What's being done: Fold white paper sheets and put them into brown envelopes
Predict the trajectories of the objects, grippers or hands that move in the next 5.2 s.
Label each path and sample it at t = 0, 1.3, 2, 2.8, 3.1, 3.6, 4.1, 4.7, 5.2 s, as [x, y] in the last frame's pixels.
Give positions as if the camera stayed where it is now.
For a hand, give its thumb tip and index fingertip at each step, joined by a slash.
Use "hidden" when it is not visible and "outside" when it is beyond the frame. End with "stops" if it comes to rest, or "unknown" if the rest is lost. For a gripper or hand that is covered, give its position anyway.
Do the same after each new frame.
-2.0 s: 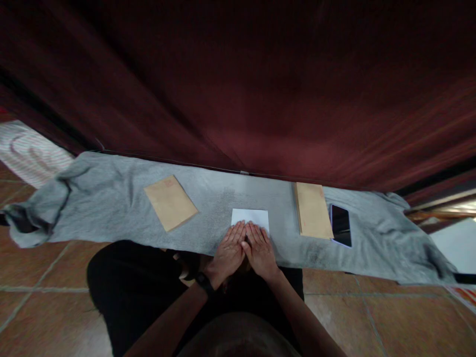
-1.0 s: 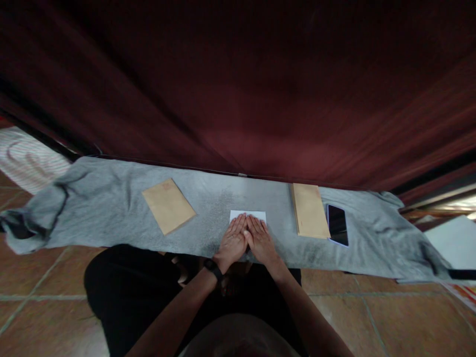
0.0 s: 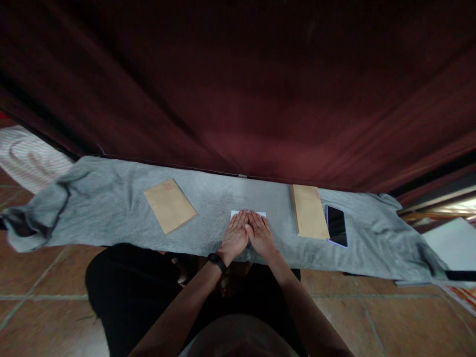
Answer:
left hand: [246, 229]/[249, 215] [241, 249]/[242, 231] [244, 239]/[244, 224] [235, 228]/[234, 217] [232, 231]/[233, 218] [235, 226]/[236, 229] [232, 226]/[235, 228] [243, 232]/[244, 223] [252, 238]/[252, 223]
right hand: [248, 227]/[248, 215] [254, 249]/[256, 232] [249, 239]/[246, 225] [259, 233]/[260, 219] [255, 240]/[254, 226] [270, 221]/[267, 225] [259, 236]/[257, 221] [248, 244]/[247, 228] [254, 245]/[255, 231]

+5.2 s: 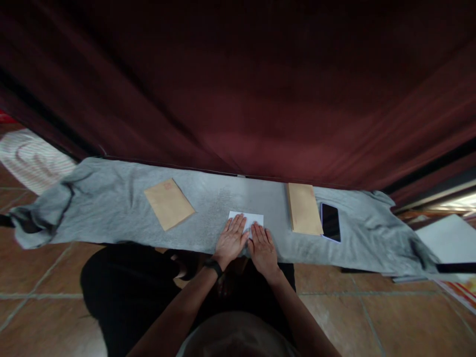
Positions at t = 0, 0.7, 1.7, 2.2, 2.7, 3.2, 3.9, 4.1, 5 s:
left hand: [248, 234]/[249, 220] [246, 233]/[246, 219] [246, 232]/[245, 218] [239, 227]/[239, 213] [237, 226]/[234, 211] [241, 239]/[241, 223] [242, 229]/[241, 214] [240, 230]/[239, 215] [233, 230]/[232, 214]
right hand: [250, 241]/[251, 227] [251, 241]/[254, 226] [254, 236]/[252, 226] [247, 229]/[250, 216] [255, 231]/[261, 218] [246, 236]/[248, 221] [254, 235]/[259, 220] [252, 232]/[255, 218] [259, 233]/[259, 219]

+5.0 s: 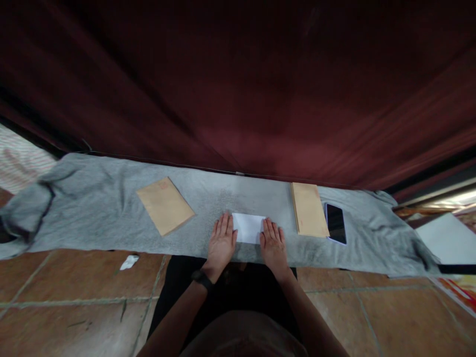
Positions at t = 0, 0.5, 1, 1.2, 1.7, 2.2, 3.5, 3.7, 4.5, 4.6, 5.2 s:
left hand: [237, 233]/[235, 217] [256, 256]/[255, 236] [250, 259]/[249, 237] [244, 258]/[242, 237] [244, 244]/[244, 227] [245, 233]/[245, 217] [211, 233]/[210, 219] [230, 235]/[231, 220] [238, 234]/[248, 222] [238, 236]/[247, 225] [250, 236]/[251, 220]
right hand: [263, 236]/[264, 222] [259, 239]/[259, 225] [255, 252]/[259, 234] [256, 253]/[261, 234] [254, 249]/[255, 231] [251, 236]/[253, 221] [260, 230]/[262, 215] [262, 226]/[261, 215] [268, 238]/[260, 236] [270, 242]/[261, 238] [249, 231]/[247, 218]

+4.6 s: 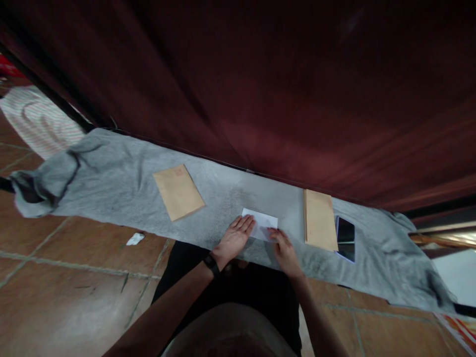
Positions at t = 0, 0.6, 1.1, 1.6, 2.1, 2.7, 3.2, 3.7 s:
left hand: [245, 234]/[255, 224] [257, 236]/[260, 220] [253, 229]/[253, 213] [254, 228]/[251, 211] [253, 231]/[259, 216] [251, 233]/[250, 215] [248, 233]/[248, 216] [250, 234]/[253, 217]
right hand: [276, 245]/[267, 239] [257, 231]/[256, 218] [263, 231]/[269, 217] [270, 235]/[277, 221] [259, 231]/[260, 218] [265, 234]/[273, 220] [273, 238]/[278, 224] [260, 239]/[263, 223]

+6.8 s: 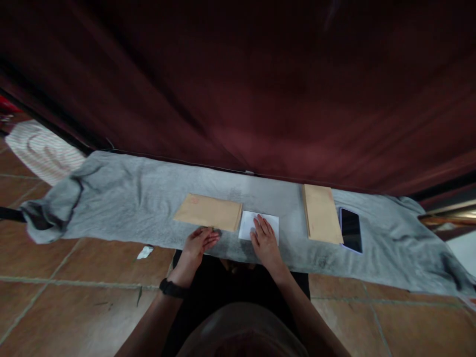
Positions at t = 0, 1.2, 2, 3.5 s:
brown envelope: [210, 212] [207, 215] [206, 214] [213, 221]
right hand: [253, 234]/[253, 219] [236, 216]/[236, 217] [235, 215]/[234, 215] [234, 220]/[232, 218]

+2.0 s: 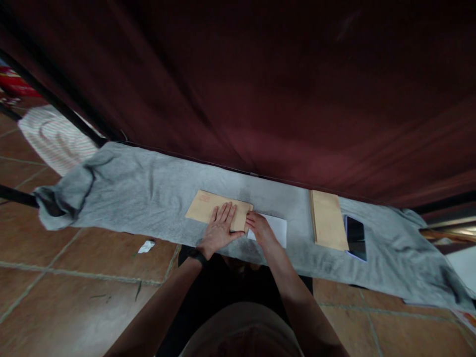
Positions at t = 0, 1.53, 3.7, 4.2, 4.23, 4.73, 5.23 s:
brown envelope: [219, 211] [226, 219] [229, 229] [232, 230] [232, 230] [233, 228] [229, 223]

